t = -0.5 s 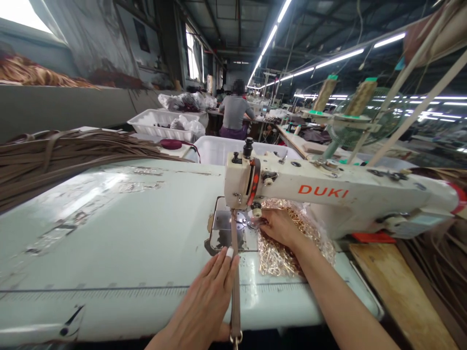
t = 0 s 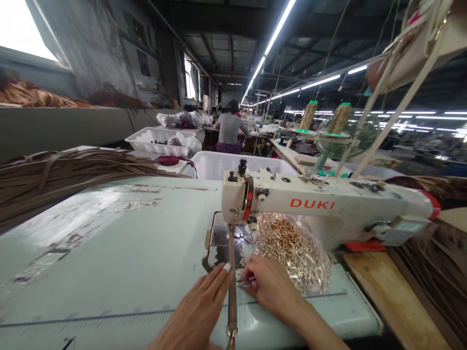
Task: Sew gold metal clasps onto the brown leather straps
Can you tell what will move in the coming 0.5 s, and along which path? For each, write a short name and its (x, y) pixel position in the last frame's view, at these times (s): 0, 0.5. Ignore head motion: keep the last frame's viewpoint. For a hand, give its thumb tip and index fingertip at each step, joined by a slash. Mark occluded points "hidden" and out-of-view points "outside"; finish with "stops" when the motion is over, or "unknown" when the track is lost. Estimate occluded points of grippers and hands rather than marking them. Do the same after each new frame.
left hand: (220, 347)/(232, 276) (222, 285)/(232, 263)

